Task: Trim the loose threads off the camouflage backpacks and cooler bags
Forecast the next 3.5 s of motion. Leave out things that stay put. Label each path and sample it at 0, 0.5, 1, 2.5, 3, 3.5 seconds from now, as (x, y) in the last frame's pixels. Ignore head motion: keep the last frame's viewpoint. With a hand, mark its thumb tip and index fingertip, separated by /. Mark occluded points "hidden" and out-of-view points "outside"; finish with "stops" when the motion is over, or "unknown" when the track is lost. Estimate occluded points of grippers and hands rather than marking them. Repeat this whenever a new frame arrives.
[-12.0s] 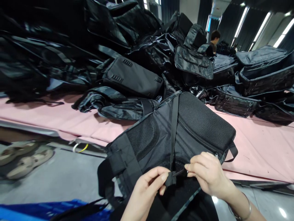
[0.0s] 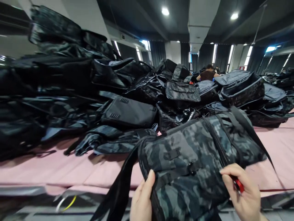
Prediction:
camouflage backpack with black mesh back: (198, 163) (184, 152) (184, 154) hidden (152, 153) (176, 187)
red thread snips: (237, 182) (174, 151) (183, 155) (237, 144) (223, 153) (237, 162)
left hand: (153, 171)/(157, 170) (162, 174)/(165, 173) (160, 178)/(165, 179) unknown
right hand: (222, 176)/(219, 174) (176, 152)/(168, 151) (182, 158)/(179, 160) (237, 135)/(232, 137) (224, 144)/(221, 143) (228, 149)/(224, 145)

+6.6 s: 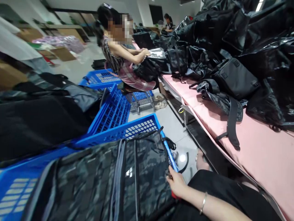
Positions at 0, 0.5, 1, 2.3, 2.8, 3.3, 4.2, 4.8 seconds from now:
camouflage backpack with black mesh back: (106, 181) (108, 172) (139, 183) hidden (177, 145) (181, 149) (187, 148) (189, 148)
red thread snips: (172, 187) (162, 173) (191, 185) hidden (224, 160) (207, 160) (220, 172) (198, 121)
right hand: (167, 176)/(166, 163) (160, 176)/(157, 162) (187, 174)/(185, 172) unknown

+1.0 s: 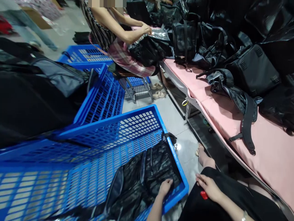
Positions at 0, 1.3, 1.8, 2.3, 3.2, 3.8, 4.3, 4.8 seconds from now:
camouflage backpack with black mesh back: (140, 181) hidden (202, 156) (203, 160) (216, 162) (216, 160) (219, 164) (214, 163)
red thread snips: (203, 190) hidden (258, 176) (236, 173) (253, 191) (223, 123) (227, 118) (256, 194)

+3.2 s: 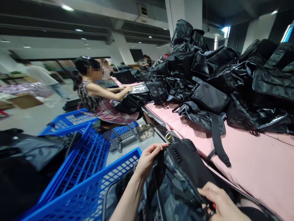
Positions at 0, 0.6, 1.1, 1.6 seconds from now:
camouflage backpack with black mesh back: (170, 187) (173, 185) (178, 189) (179, 190)
red thread snips: (211, 206) (180, 148) (183, 143) (224, 211)
left hand: (161, 146)/(161, 151) (165, 143)/(165, 145) (163, 142)/(161, 146) unknown
right hand: (205, 210)/(197, 200) (179, 151)/(177, 148) (181, 144)/(181, 144) outside/(211, 193)

